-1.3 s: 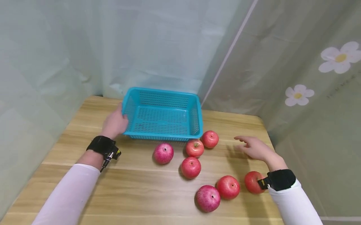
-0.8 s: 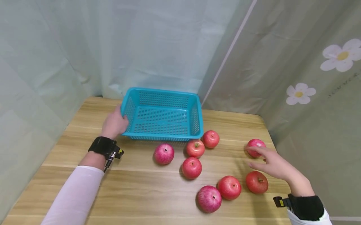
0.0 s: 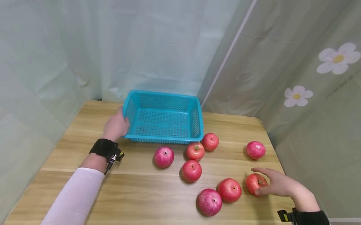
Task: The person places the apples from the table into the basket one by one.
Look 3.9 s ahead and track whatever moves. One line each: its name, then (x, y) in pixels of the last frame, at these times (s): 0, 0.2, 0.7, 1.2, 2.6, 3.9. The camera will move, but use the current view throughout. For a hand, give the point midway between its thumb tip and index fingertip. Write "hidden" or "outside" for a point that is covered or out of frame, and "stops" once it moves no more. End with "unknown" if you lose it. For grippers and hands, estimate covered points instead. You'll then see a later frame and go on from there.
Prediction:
red apple with stem: (256, 184) (256, 184) (254, 184) (254, 181) (247, 160) (177, 113)
right hand: (248, 181) (247, 185) (244, 187) (244, 185) (234, 161) (166, 117)

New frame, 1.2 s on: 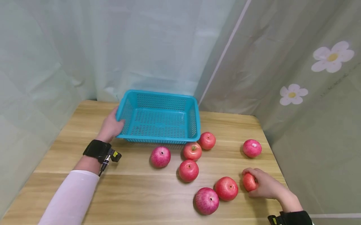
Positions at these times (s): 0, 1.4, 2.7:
red apple with stem: (251, 182) (244, 161) (174, 113)
right hand: (240, 185) (231, 162) (163, 117)

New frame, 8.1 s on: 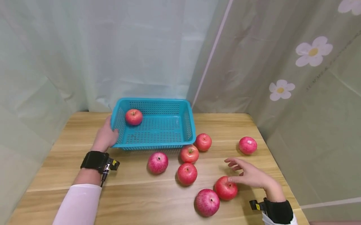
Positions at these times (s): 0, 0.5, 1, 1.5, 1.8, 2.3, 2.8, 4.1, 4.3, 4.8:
large red apple: (226, 188) (226, 188) (226, 188) (226, 188) (226, 187) (226, 187) (226, 185) (226, 170) (226, 170) (223, 164)
right hand: (221, 171) (220, 184) (216, 189) (216, 190) (216, 189) (215, 191) (216, 188) (217, 173) (217, 172) (213, 167)

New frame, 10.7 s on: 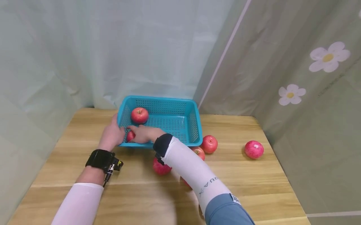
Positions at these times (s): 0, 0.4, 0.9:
right hand: (120, 135) (122, 133) (134, 130)

